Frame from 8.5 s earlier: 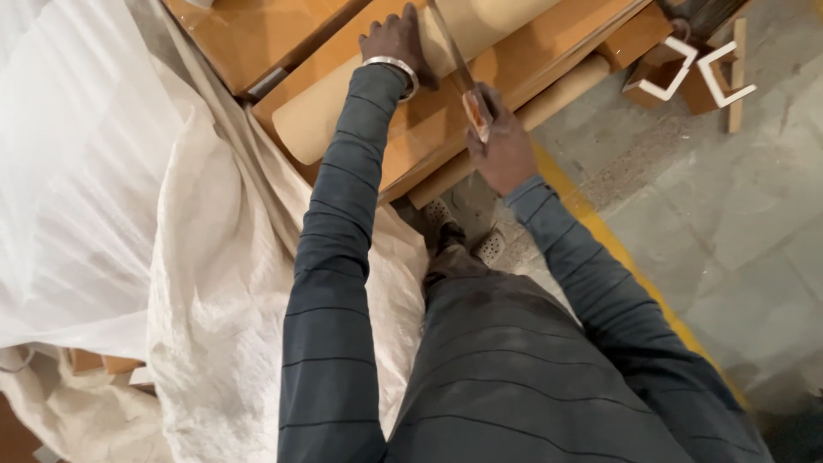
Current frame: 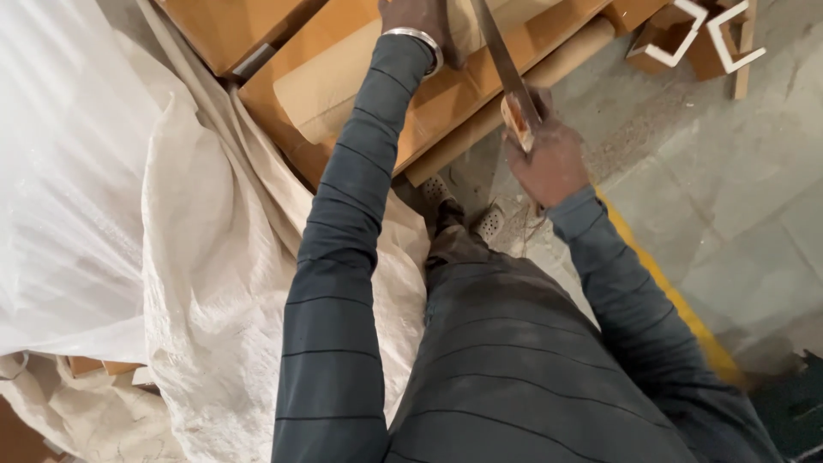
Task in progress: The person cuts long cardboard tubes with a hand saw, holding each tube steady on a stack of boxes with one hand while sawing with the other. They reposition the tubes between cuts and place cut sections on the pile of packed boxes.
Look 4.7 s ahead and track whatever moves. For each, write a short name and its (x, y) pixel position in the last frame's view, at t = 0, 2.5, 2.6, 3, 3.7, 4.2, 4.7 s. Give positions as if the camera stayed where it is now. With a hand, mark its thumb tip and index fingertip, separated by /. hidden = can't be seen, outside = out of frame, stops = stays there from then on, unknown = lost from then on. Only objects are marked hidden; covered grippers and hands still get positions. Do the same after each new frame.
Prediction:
hand saw with wooden handle: (505, 75) (498, 80) (491, 55) (488, 64) (505, 88) (490, 36) (493, 43)
wide cardboard tube: (444, 23) (442, 27) (447, 30) (459, 37) (457, 29) (456, 25) (457, 22)
right hand: (505, 135)/(519, 91) (502, 135)/(520, 96) (486, 96)/(513, 91) (480, 103)/(511, 79) (502, 145)/(524, 95) (488, 74)/(518, 44) (491, 83)/(516, 33)

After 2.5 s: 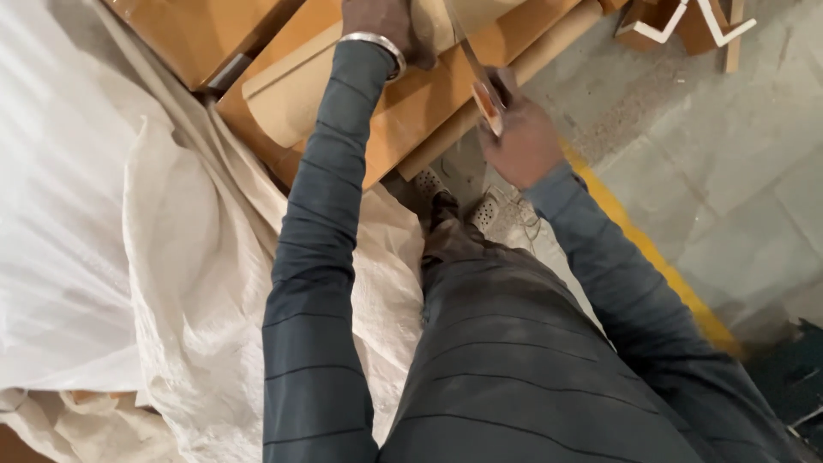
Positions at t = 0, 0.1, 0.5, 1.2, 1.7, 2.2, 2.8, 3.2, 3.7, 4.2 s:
hand saw with wooden handle: (476, 72) (468, 48) (466, 57) (479, 80) (466, 29) (468, 35) (488, 71) (479, 51) (502, 100) (470, 51)
wide cardboard tube: (418, 23) (422, 25) (434, 32) (432, 24) (432, 20) (432, 17) (439, 23) (444, 29) (441, 32) (438, 32)
right hand: (483, 127)/(499, 86) (467, 89)/(494, 82) (460, 96)/(490, 71) (481, 137)/(499, 85) (467, 67)/(494, 35) (469, 76)/(490, 23) (487, 120)/(514, 67) (480, 96)/(508, 66) (506, 154)/(530, 98) (468, 82)/(498, 56)

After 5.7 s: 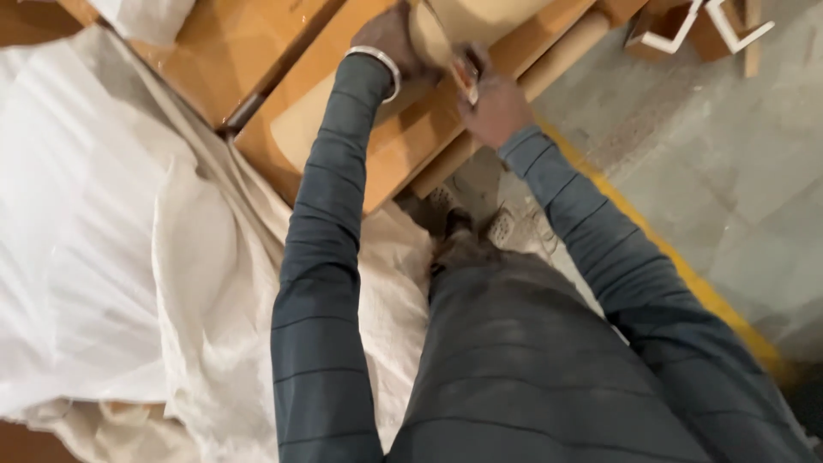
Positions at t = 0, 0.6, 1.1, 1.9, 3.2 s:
hand saw with wooden handle: (455, 57) (487, 115) (462, 65) (490, 103) (563, 44)
wide cardboard tube: (424, 46) (435, 52) (435, 55) (436, 48) (468, 35)
left hand: (435, 88)/(411, 20) (436, 84)/(407, 5) (444, 89)/(422, 30) (443, 86)/(413, 18) (448, 101)/(424, 19)
right hand: (461, 93)/(482, 59) (496, 165)/(506, 108) (467, 108)/(490, 55) (500, 160)/(510, 107) (557, 134)/(567, 105)

